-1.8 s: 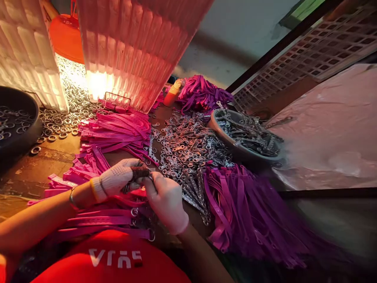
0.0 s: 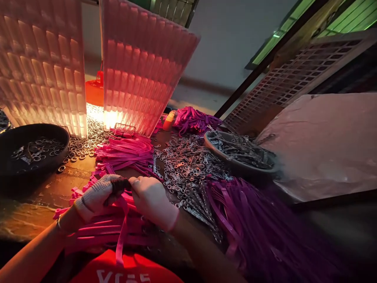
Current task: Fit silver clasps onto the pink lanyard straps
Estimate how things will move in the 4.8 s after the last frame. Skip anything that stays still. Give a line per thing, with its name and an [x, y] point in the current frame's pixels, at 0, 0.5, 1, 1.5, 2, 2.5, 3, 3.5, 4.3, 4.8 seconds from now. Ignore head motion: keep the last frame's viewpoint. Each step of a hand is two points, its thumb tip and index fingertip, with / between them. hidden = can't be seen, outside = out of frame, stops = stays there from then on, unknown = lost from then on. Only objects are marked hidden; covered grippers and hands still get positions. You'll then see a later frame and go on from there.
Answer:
bunch of silver rings: hidden hidden hidden hidden [117, 205] [120, 200] hidden hidden hidden [111, 194]
pink lanyard strap: [123, 226] [126, 229] [126, 230] [126, 197] hidden hidden hidden hidden hidden hidden
pink lanyard strap: hidden hidden hidden hidden hidden hidden hidden hidden [130, 154] [136, 166]
silver clasp: [128, 187] [131, 187] [134, 197] [159, 193] hidden hidden hidden hidden hidden hidden
silver clasp: hidden hidden hidden hidden [169, 180] [137, 182] [129, 187] [126, 186] [124, 185] [123, 184]
left hand: [127, 181]/[123, 191] [133, 195]/[134, 199] [134, 202]/[138, 205] [113, 180]/[117, 176] [132, 194]/[137, 186] [131, 192]/[137, 185] [128, 192]/[128, 197] [125, 193]/[126, 192] [127, 177]/[130, 181] [124, 178]/[125, 172]
right hand: [133, 187]/[132, 187] [136, 190]/[134, 185] [134, 204]/[138, 200] [165, 193]/[168, 189] [172, 182]/[169, 181] [137, 185]/[134, 178] [131, 190]/[128, 181] [132, 187]/[131, 188] [146, 152]/[147, 154] [123, 190]/[127, 192]

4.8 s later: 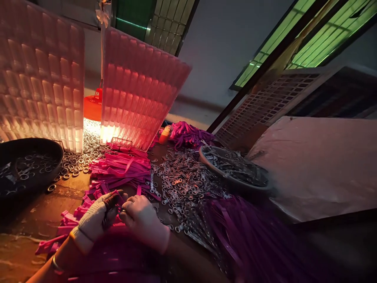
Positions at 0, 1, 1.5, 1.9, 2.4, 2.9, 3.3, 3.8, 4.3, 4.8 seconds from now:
bunch of silver rings: [106, 221] hidden hidden hidden [114, 233] [106, 244] [108, 247] [105, 237] [102, 227] [93, 220]
pink lanyard strap: [134, 186] [126, 224] [130, 205] [123, 218] hidden hidden hidden hidden hidden hidden
pink lanyard strap: hidden hidden hidden hidden hidden hidden hidden hidden [114, 235] [112, 228]
silver clasp: [120, 208] [123, 213] [123, 220] [150, 226] hidden hidden hidden hidden hidden hidden
silver clasp: hidden hidden hidden hidden hidden [168, 194] [156, 194] [129, 226] [112, 202] [105, 206]
left hand: [121, 201]/[122, 193] [120, 223]/[123, 229] [121, 225]/[122, 233] [99, 221]/[107, 212] [126, 209]/[131, 208] [123, 221]/[120, 221] [127, 225]/[123, 219] [131, 235]/[124, 234] [111, 199]/[108, 203] [104, 206]/[102, 195]
right hand: [120, 214]/[124, 217] [127, 216]/[125, 210] [126, 231]/[130, 227] [140, 234]/[147, 229] [173, 190]/[171, 191] [173, 194]/[172, 193] [162, 199]/[157, 193] [131, 227]/[133, 228] [111, 203]/[110, 205] [107, 206]/[110, 206]

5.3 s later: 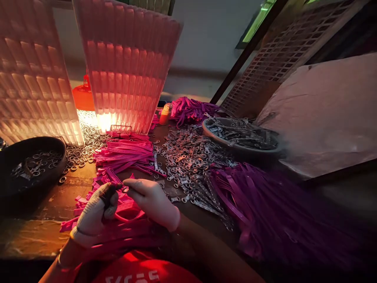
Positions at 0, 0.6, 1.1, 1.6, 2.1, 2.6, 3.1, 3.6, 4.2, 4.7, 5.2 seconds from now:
bunch of silver rings: hidden hidden hidden hidden [120, 210] [112, 232] hidden hidden hidden hidden hidden
pink lanyard strap: [125, 200] [136, 188] [135, 189] [127, 200] hidden hidden hidden hidden hidden hidden hidden
pink lanyard strap: hidden hidden hidden hidden hidden hidden hidden hidden hidden [119, 166] [123, 190]
silver clasp: [124, 189] [129, 197] [132, 203] [155, 199] hidden hidden hidden hidden hidden hidden hidden
silver clasp: hidden hidden hidden hidden [175, 173] [151, 181] [132, 206] [135, 216] [134, 169] [131, 176] [128, 184]
left hand: [114, 186]/[115, 198] [126, 206]/[131, 208] [134, 203]/[131, 213] [97, 202]/[108, 195] [121, 186]/[130, 188] [122, 199]/[126, 205] [131, 208]/[133, 208] [131, 220]/[132, 219] [125, 186]/[131, 183] [122, 187]/[126, 189] unknown
right hand: [126, 191]/[120, 184] [136, 198]/[133, 196] [137, 206]/[138, 201] [150, 208]/[156, 203] [177, 171]/[177, 171] [154, 181]/[149, 176] [138, 204]/[136, 202] [139, 216]/[147, 225] [133, 170]/[134, 171] [133, 169]/[134, 168] [131, 184]/[131, 183]

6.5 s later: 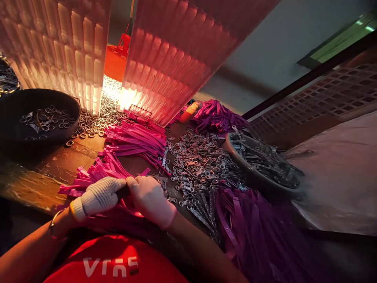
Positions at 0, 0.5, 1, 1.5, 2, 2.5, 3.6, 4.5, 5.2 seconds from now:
bunch of silver rings: hidden hidden hidden [131, 193] [119, 202] hidden hidden hidden hidden
pink lanyard strap: [130, 206] [125, 178] [132, 184] hidden hidden hidden hidden hidden hidden
pink lanyard strap: hidden hidden hidden hidden hidden hidden [141, 146] [128, 191] [131, 229]
silver clasp: [127, 185] [128, 190] [160, 195] hidden hidden hidden hidden hidden hidden
silver clasp: hidden hidden hidden [170, 169] [169, 170] [149, 190] [162, 178] [126, 207] [135, 197]
right hand: [132, 185]/[130, 183] [131, 194]/[136, 192] [153, 200]/[159, 198] [172, 169]/[174, 168] [172, 173]/[168, 168] [151, 191]/[148, 193] [165, 179]/[159, 177] [130, 211]/[131, 222] [140, 199]/[135, 194]

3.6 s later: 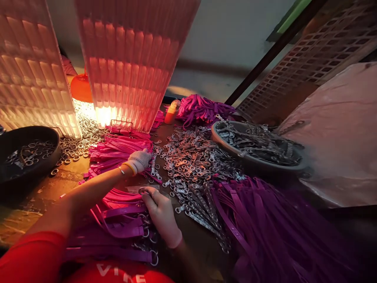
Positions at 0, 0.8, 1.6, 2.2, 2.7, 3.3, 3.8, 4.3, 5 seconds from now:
pink lanyard strap: [125, 160] [99, 215] [104, 258] [115, 242] [120, 234] [125, 230] [115, 231] [116, 208] hidden
silver clasp: [142, 191] [97, 234] [107, 220] [123, 213] [126, 207] [129, 210] [132, 212] [141, 208] hidden
left hand: [151, 160]/[151, 158] [96, 201]/[109, 201] [104, 226]/[95, 242] [124, 223]/[123, 233] [124, 222]/[129, 222] [128, 216]/[125, 224] [108, 228]/[121, 223] [88, 209]/[102, 197] [119, 193]/[118, 179]
right hand: [145, 192]/[140, 190] [100, 237]/[103, 249] [114, 221]/[111, 216] [131, 216]/[126, 210] [131, 208]/[129, 205] [131, 215]/[132, 206] [128, 218]/[135, 215] [133, 218]/[142, 211] [160, 174]/[157, 172]

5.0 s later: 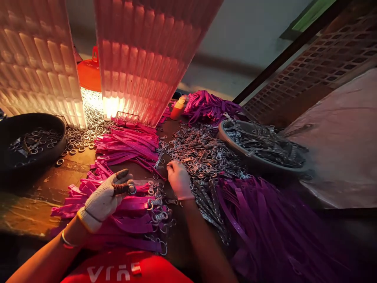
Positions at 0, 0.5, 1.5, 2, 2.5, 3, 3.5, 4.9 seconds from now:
pink lanyard strap: hidden hidden hidden [152, 163] [141, 199] [133, 209] [128, 188] hidden
silver clasp: [167, 167] [129, 191] [152, 175] [164, 170] [142, 180] [140, 188] [155, 186] hidden
left hand: [130, 186]/[127, 172] [131, 196]/[133, 179] [146, 175]/[146, 178] [157, 158]/[155, 162] [139, 188]/[139, 191] [137, 193]/[135, 200] [118, 181]/[119, 177] [137, 197]/[137, 185]
right hand: [167, 168]/[164, 166] [137, 198]/[127, 189] [152, 177]/[151, 182] [167, 173]/[161, 167] [149, 182]/[145, 179] [139, 193]/[143, 189] [159, 185]/[159, 184] [137, 196]/[131, 186]

